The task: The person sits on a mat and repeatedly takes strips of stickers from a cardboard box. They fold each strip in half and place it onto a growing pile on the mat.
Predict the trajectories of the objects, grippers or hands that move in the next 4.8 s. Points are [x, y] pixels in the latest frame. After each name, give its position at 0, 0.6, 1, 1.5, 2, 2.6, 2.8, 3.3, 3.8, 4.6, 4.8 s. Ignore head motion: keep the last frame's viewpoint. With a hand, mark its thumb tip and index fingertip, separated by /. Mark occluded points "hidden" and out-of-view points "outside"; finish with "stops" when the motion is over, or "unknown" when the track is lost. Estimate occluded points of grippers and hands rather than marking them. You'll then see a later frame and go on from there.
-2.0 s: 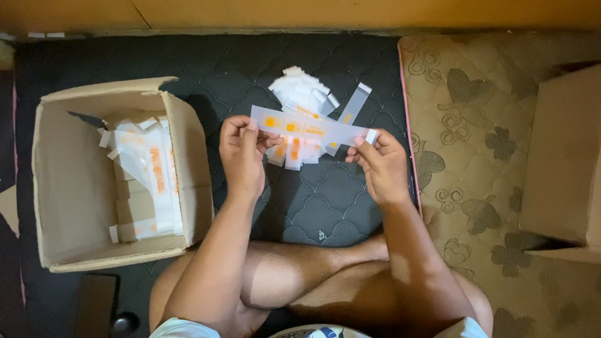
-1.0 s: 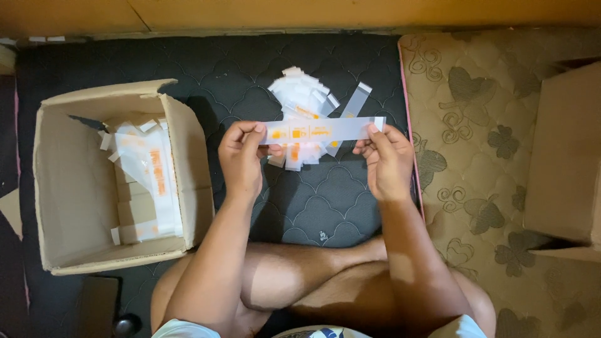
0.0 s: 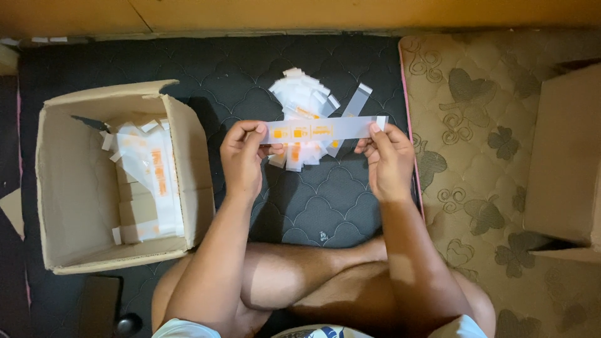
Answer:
translucent strip with orange print: [322, 130] [319, 126] [323, 125] [326, 125] [326, 126] [325, 126] [326, 126] [333, 145] [324, 163] [299, 174] [300, 177]
left hand: [261, 128]/[264, 126] [262, 127]/[267, 124] [272, 130]/[261, 110] [270, 130]/[270, 124] [273, 129]/[271, 123] [268, 128]/[268, 122] [269, 129]/[269, 123] [290, 141]/[289, 134] [306, 148]/[307, 134] [289, 135]/[291, 133] [291, 137]/[293, 135]
right hand: [374, 127]/[369, 126] [389, 124]/[373, 116] [371, 129]/[371, 117] [375, 127]/[380, 120] [374, 128]/[380, 118] [374, 127]/[379, 119] [374, 127]/[381, 119] [367, 128]/[370, 115] [336, 140]/[340, 129] [294, 202]/[291, 191] [295, 211]/[290, 198]

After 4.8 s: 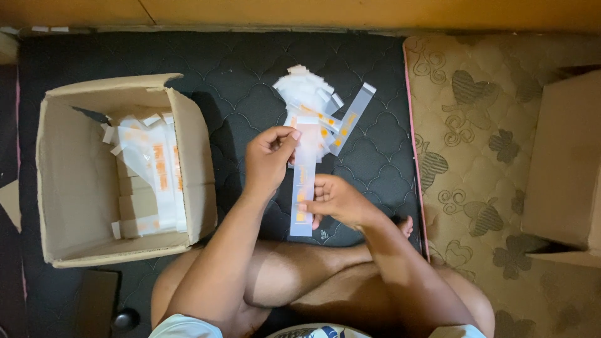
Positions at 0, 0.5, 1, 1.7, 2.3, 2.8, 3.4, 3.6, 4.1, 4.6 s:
translucent strip with orange print: [304, 176] [305, 173] [304, 173] [350, 138] [350, 144] [337, 131] [326, 128] [323, 127] [320, 123] [319, 122]
left hand: [296, 135]/[298, 133] [292, 134]/[295, 131] [288, 137]/[284, 116] [301, 141]/[299, 124] [308, 142]/[307, 137] [286, 130]/[286, 125] [274, 125]/[276, 119] [268, 122]/[273, 117] [268, 123]/[274, 119] [273, 125]/[269, 116]
right hand: [299, 209]/[293, 196] [300, 206]/[295, 193] [308, 197]/[308, 195] [389, 130]/[387, 118] [335, 140]/[337, 133] [387, 132]/[378, 126] [377, 127]/[377, 121] [376, 126]/[378, 123] [381, 126]/[378, 120] [370, 126]/[385, 109]

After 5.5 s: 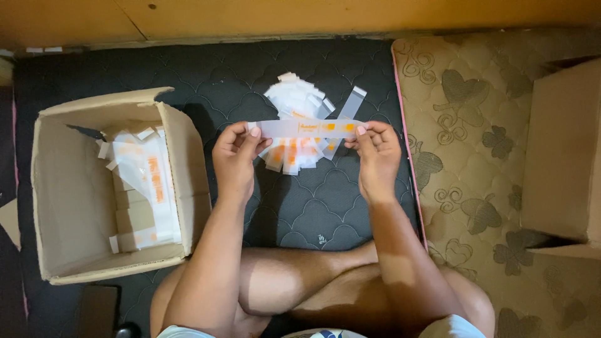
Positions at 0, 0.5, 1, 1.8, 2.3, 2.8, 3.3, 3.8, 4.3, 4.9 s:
translucent strip with orange print: [306, 129] [301, 134] [286, 165] [317, 151] [328, 145] [328, 145] [327, 142] [299, 129] [287, 130] [288, 134]
translucent strip with orange print: [304, 118] [304, 118] [304, 118] [304, 118] [304, 118] [304, 118] [304, 118] [314, 125] [305, 120] [303, 123]
left hand: [256, 130]/[254, 123] [255, 131]/[253, 126] [274, 137]/[271, 126] [305, 180]/[307, 144] [308, 202]/[314, 150] [309, 202]/[314, 149] [309, 177]/[314, 151] [289, 151]/[290, 125] [277, 149]/[278, 132] [279, 151]/[281, 137]
right hand: [362, 128]/[364, 123] [357, 135]/[366, 118] [294, 172]/[296, 163] [330, 142]/[327, 128] [336, 137]/[339, 119] [336, 137]/[342, 117] [336, 137]/[342, 118] [330, 139]/[328, 123] [318, 134]/[316, 118] [317, 130]/[316, 128]

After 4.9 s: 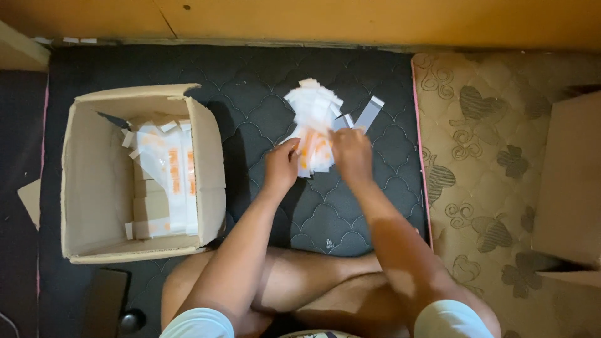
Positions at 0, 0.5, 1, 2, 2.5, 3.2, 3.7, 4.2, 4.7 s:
translucent strip with orange print: hidden hidden hidden hidden [199, 165] [350, 177] [341, 162] [328, 155] [327, 155]
left hand: [295, 153]/[298, 140] [303, 154]/[302, 151] [157, 189]/[141, 186] [161, 193]/[161, 189] [167, 172]/[159, 166] [328, 174]/[333, 166] [301, 156]/[302, 150] [289, 149]/[291, 143] [289, 150]/[291, 143]
right hand: [334, 135]/[334, 133] [331, 153]/[324, 139] [160, 158]/[172, 168] [160, 168]/[156, 176] [225, 156]/[222, 150] [329, 174]/[329, 177] [367, 155]/[353, 145] [385, 150]/[361, 139] [385, 150]/[362, 139]

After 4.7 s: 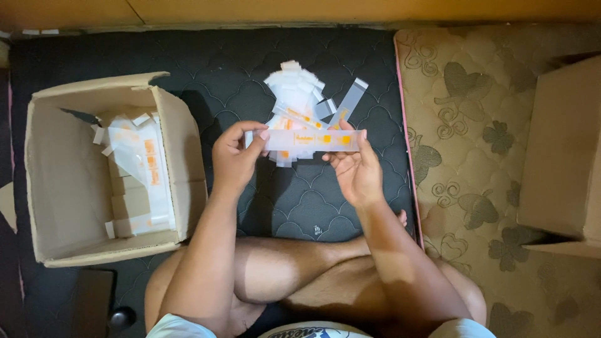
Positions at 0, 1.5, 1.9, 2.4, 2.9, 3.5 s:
translucent strip with orange print: [305, 140] [321, 165] [307, 184] [308, 179] [300, 180] [285, 176]
left hand: [264, 137]/[266, 129] [296, 152]/[293, 152] [296, 147]/[298, 154] [300, 150]/[302, 158] [281, 136]/[284, 143] [268, 127]/[271, 133]
right hand: [364, 132]/[342, 122] [337, 142]/[332, 140] [313, 153]/[310, 153] [323, 147]/[314, 148] [305, 159]/[300, 163] [285, 207]/[283, 200]

